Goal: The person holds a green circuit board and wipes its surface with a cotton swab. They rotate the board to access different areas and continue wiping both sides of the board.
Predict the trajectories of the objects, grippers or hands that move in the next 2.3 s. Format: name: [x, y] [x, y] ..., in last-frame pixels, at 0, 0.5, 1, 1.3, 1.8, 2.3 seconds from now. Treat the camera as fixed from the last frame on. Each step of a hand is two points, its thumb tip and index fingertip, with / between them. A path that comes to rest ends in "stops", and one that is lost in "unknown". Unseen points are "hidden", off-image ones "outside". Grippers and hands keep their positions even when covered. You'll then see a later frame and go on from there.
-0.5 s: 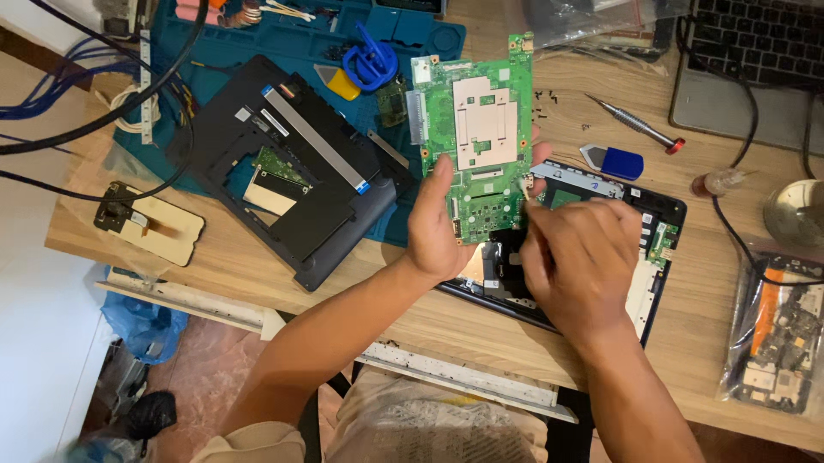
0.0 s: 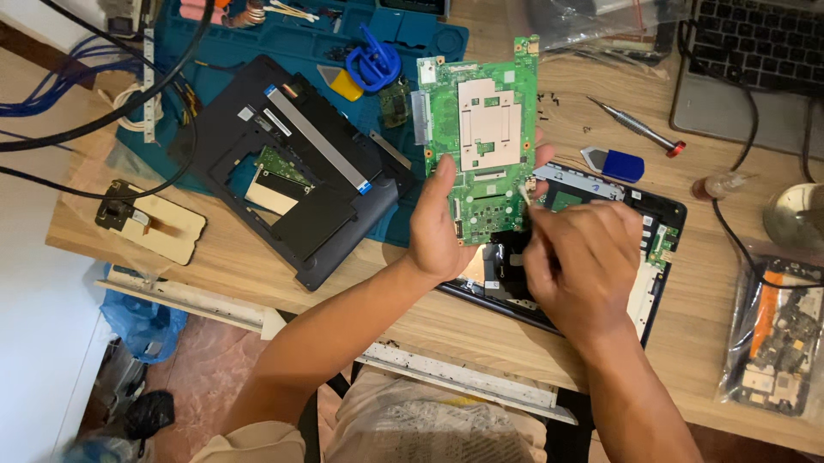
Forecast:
green circuit board: [483, 144] [486, 146] [494, 150] [500, 153] [506, 156] [516, 160]
white cotton swab: [525, 197] [530, 205] [547, 190] [560, 185] [565, 183] [575, 190]
left hand: [450, 164]/[519, 127] [450, 163]/[518, 129] [448, 163]/[525, 130] [450, 160]/[530, 134] [455, 162]/[532, 147] [460, 163]/[534, 143]
right hand: [547, 223]/[533, 220] [558, 232]/[538, 226] [570, 221]/[559, 211] [586, 220]/[570, 204] [593, 213]/[575, 203] [593, 215]/[579, 211]

